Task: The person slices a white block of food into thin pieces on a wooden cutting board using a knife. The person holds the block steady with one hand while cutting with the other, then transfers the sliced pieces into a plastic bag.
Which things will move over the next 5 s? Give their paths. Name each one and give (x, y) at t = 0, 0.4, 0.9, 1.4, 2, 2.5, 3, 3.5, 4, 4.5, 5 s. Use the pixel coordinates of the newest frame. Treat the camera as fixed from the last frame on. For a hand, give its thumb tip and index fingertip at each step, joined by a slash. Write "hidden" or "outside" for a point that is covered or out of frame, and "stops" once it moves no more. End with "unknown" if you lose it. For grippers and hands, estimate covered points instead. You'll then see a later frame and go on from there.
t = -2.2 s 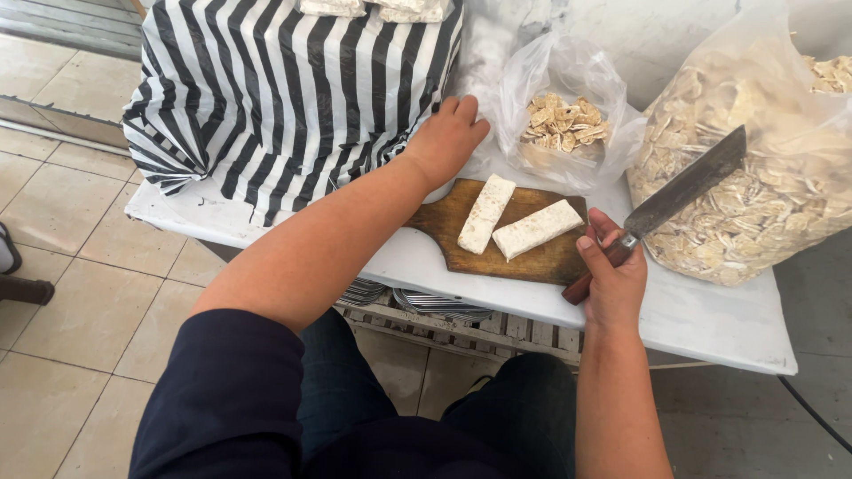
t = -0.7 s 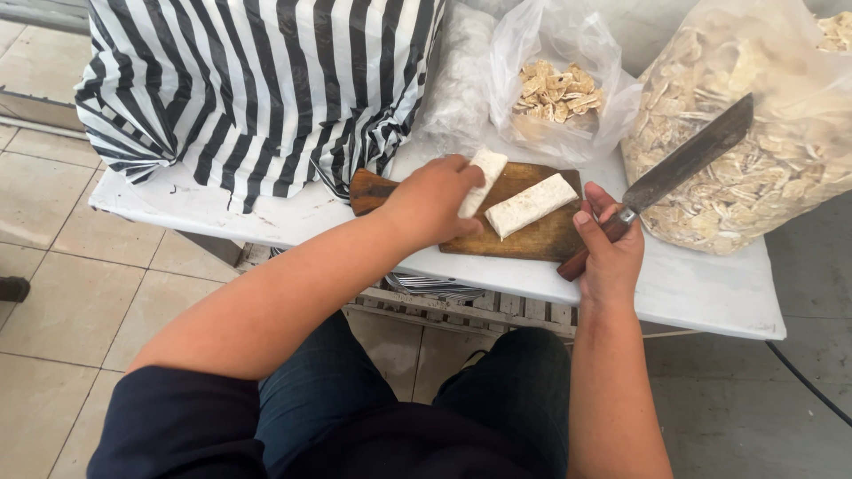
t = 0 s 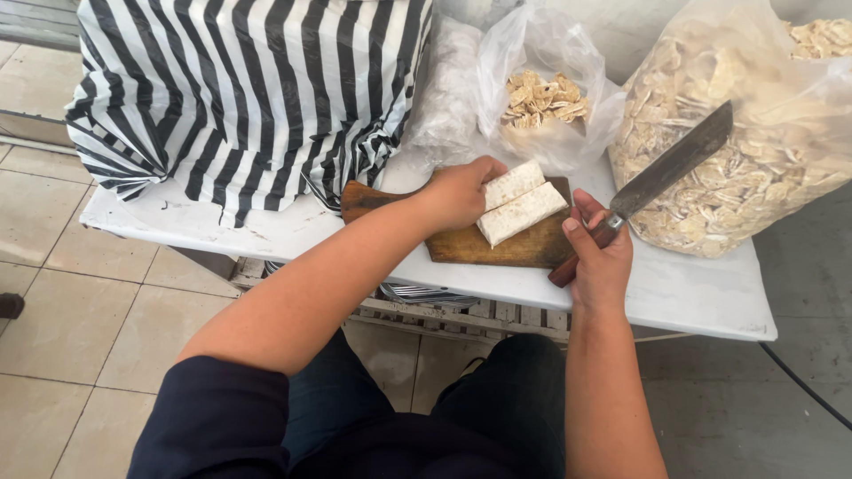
knife with wooden handle: (643, 190) (644, 189) (566, 252) (552, 269) (535, 268) (529, 269) (525, 267) (529, 267) (531, 272) (531, 272) (518, 249)
white tempeh block: (507, 185) (507, 185) (469, 206) (471, 206) (464, 204) (463, 203) (452, 199) stops
white tempeh block: (522, 214) (522, 210) (480, 235) (480, 235) (471, 234) (469, 230) (465, 228) (466, 226) (465, 225) stops
left hand: (485, 191)/(503, 173) (513, 239)/(508, 172) (460, 263)/(461, 187) (459, 263)/(452, 184) (457, 258)/(452, 190) (461, 249)/(462, 192) (493, 243)/(494, 206) stops
right hand: (569, 224)/(592, 226) (570, 225)/(593, 225) (561, 312)/(568, 284) (563, 313)/(562, 278) (544, 306)/(541, 272) (537, 304)/(534, 269) (538, 299)/(532, 274) (543, 298)/(532, 270) (547, 307)/(536, 273) (547, 303)/(532, 272) (531, 278)/(518, 253)

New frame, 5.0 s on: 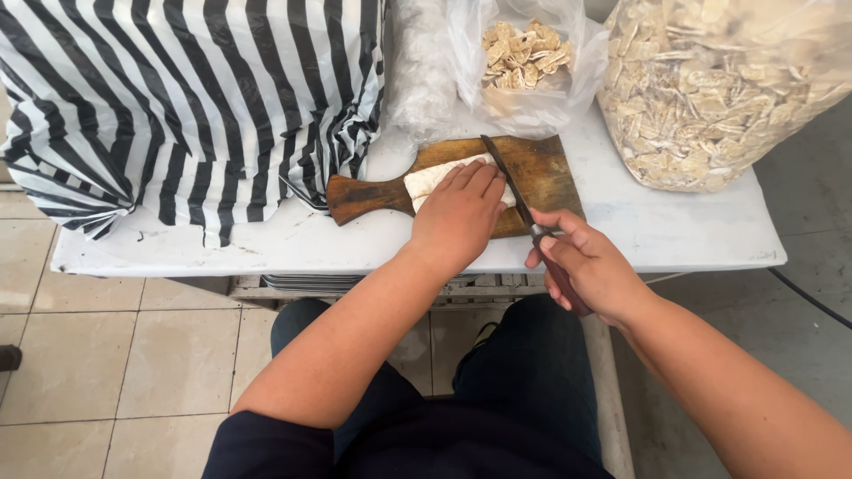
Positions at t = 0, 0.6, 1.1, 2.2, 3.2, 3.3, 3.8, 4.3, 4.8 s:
knife with wooden handle: (528, 216) (552, 236) (546, 236) (550, 241) (556, 244) (557, 241) (544, 237) (553, 258) (551, 254)
right hand: (547, 242)/(529, 219) (574, 267)/(554, 240) (569, 265)/(548, 237) (576, 272)/(553, 243) (583, 274)/(561, 249) (583, 273)/(561, 245) (566, 264)/(545, 237) (578, 284)/(555, 259) (579, 282)/(556, 255)

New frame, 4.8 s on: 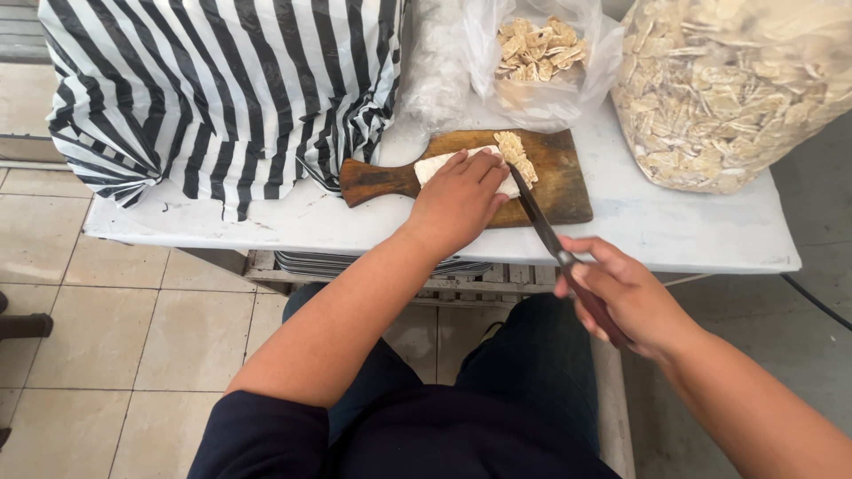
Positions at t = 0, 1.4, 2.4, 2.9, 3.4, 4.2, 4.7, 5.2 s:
knife with wooden handle: (552, 243) (537, 224) (544, 233) (547, 246) (551, 238) (549, 250) (551, 232) (531, 219)
right hand: (579, 271)/(557, 245) (556, 251)/(540, 225) (566, 262)/(547, 234) (574, 278)/(554, 251) (576, 270)/(556, 241) (576, 281)/(554, 256) (575, 264)/(555, 236) (549, 238)/(532, 215)

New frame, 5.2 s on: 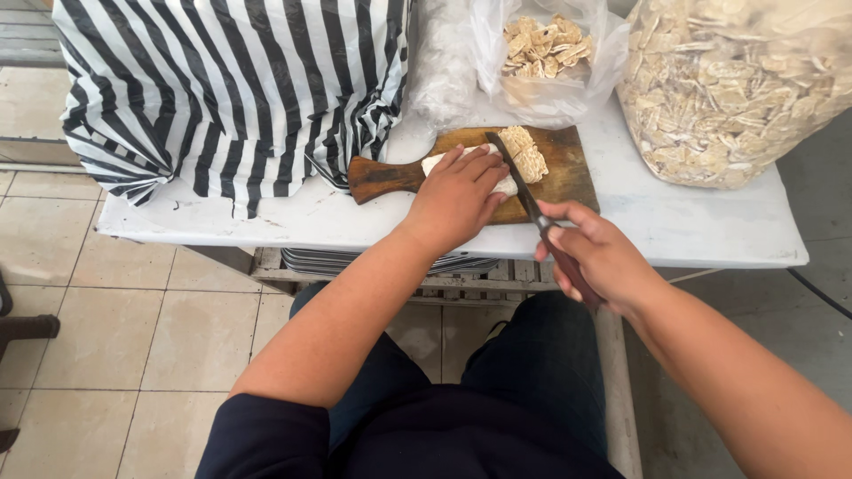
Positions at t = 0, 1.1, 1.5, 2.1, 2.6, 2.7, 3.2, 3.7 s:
knife with wooden handle: (535, 213) (544, 222) (541, 225) (556, 224) (547, 224) (541, 217) (555, 245) (553, 227)
right hand: (554, 232)/(536, 210) (566, 248)/(545, 221) (564, 251)/(545, 227) (579, 251)/(560, 225) (570, 252)/(549, 226) (561, 242)/(542, 217) (579, 272)/(556, 247) (579, 257)/(558, 229)

